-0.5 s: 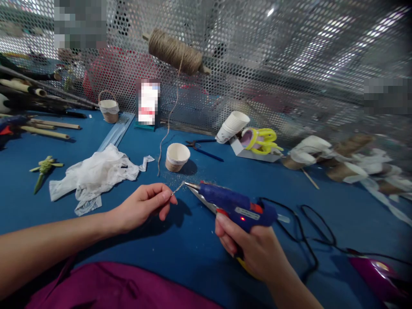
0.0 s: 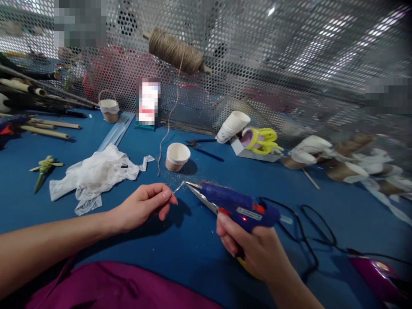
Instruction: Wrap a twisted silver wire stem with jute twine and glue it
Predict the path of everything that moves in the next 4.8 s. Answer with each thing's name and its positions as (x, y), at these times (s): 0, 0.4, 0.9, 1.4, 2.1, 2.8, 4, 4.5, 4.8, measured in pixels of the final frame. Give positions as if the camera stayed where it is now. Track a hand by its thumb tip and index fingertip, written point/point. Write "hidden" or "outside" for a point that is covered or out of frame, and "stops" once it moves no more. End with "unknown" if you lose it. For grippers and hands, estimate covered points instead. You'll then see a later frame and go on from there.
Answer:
blue hot glue gun: (238, 208) (237, 207) (236, 211) (239, 214) (239, 214) (236, 206) (234, 181) stops
twisted silver wire stem: (176, 191) (175, 191) (175, 190) (176, 190) (177, 189) (176, 183) (191, 190) (217, 186) (216, 189)
left hand: (175, 190)/(175, 205) (175, 191)/(175, 206) (174, 190)/(174, 203) (175, 191)/(175, 203) (174, 190)/(174, 202) (172, 188)/(173, 197) (191, 200)/(181, 188) (181, 181)/(184, 174) (178, 156)/(178, 154)
right hand: (216, 212)/(221, 232) (216, 211)/(221, 233) (214, 214)/(215, 231) (216, 216)/(215, 222) (216, 217)/(222, 240) (220, 213)/(215, 217) (193, 202)/(184, 203) (211, 188)/(208, 192) (212, 189)/(209, 195)

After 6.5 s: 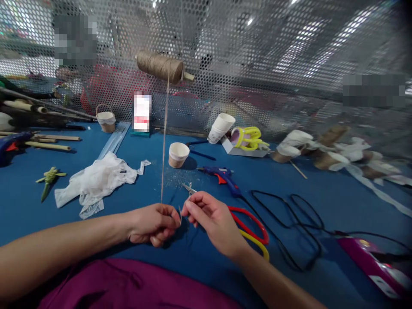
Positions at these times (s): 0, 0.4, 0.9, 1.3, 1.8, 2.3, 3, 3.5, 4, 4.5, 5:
twisted silver wire stem: (189, 196) (186, 202) (183, 206) (183, 207) (181, 207) (181, 203) (183, 197) (185, 199) stops
jute twine strand: (164, 146) (163, 146) (161, 150) (163, 151) (164, 152) (163, 147) (154, 137) (153, 142) stops
left hand: (182, 224)/(176, 220) (179, 193)/(175, 198) (183, 198)/(179, 202) (183, 200)/(181, 202) (183, 197)/(176, 202) (185, 199)/(178, 202) (180, 188)/(174, 195) (179, 188)/(174, 194) (179, 191)/(175, 194) (177, 188)/(175, 191) (178, 188)/(175, 192)
right hand: (185, 202)/(187, 207) (182, 205)/(181, 210) (179, 207)/(181, 211) (179, 205)/(180, 209) (180, 205)/(181, 201) (178, 203)/(180, 196) (178, 199)/(181, 188) stops

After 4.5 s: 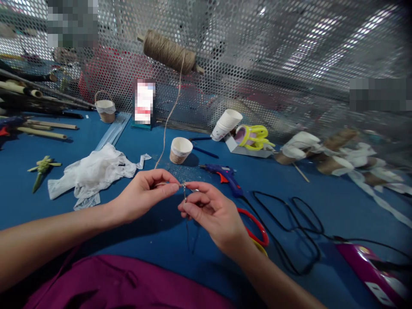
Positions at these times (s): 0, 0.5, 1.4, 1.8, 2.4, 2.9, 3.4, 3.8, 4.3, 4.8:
left hand: (179, 186)/(177, 189) (180, 186)/(177, 190) (183, 196)/(178, 195) (183, 197)/(178, 196) (183, 200)/(175, 202) (183, 204)/(174, 205) (184, 203)/(174, 205) (183, 200)/(174, 204) stops

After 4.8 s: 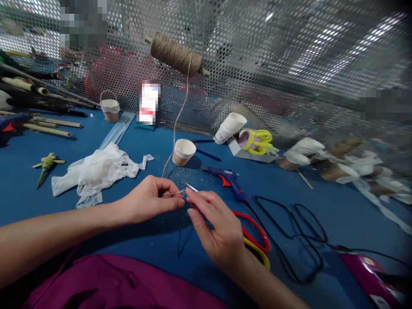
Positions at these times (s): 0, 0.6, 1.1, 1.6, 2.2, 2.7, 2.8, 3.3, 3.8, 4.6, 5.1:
twisted silver wire stem: (184, 197) (186, 200) (187, 202) (181, 206) (182, 206) (186, 200) (188, 200) (186, 199) (189, 197) stops
jute twine strand: (174, 136) (175, 136) (175, 136) (174, 137) (174, 137) (183, 135) (178, 134) stops
left hand: (185, 201)/(175, 205) (187, 204)/(180, 207) (190, 201)/(183, 204) (188, 197)/(179, 200) (189, 198)/(183, 200) (189, 204)/(187, 203) (189, 199)/(190, 200) (188, 196)/(184, 198) (191, 199)/(186, 201) (194, 201)/(186, 187) (193, 202)/(185, 205)
right hand: (193, 209)/(184, 188) (184, 205)/(186, 198) (181, 210)/(184, 195) (195, 194)/(197, 201) (176, 209)/(178, 214) (181, 202)/(183, 205) (180, 204)/(182, 205) (181, 206)/(182, 201) (199, 191)/(194, 191) (197, 192)/(194, 194) (196, 192)/(194, 197)

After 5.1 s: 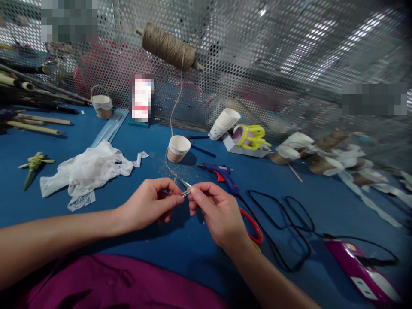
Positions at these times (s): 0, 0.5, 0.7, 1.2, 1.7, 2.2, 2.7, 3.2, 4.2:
twisted silver wire stem: (184, 194) (184, 196) (185, 196) (184, 195) (183, 194) (185, 194) (178, 196) (160, 213) (180, 195)
left hand: (187, 197)/(180, 201) (188, 197)/(185, 192) (188, 197)/(182, 198) (186, 196)/(179, 200) (176, 194)/(178, 199) (186, 196)/(178, 199) (176, 181)/(174, 173) (183, 186)/(184, 207) (183, 189)/(173, 198)
right hand: (191, 188)/(188, 192) (192, 187)/(190, 192) (191, 186)/(190, 192) (190, 188)/(188, 190) (187, 188)/(186, 192) (191, 189)/(189, 190) (198, 182)/(196, 185) (186, 189)/(185, 193) (185, 191)/(183, 192)

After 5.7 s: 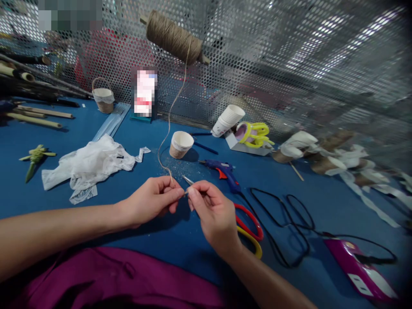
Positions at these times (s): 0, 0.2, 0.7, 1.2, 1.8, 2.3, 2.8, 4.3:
left hand: (187, 188)/(179, 197) (185, 187)/(178, 195) (185, 186)/(178, 195) (185, 188)/(179, 196) (185, 186)/(177, 196) (187, 186)/(177, 196) (188, 189)/(177, 199) (179, 194)/(179, 200)

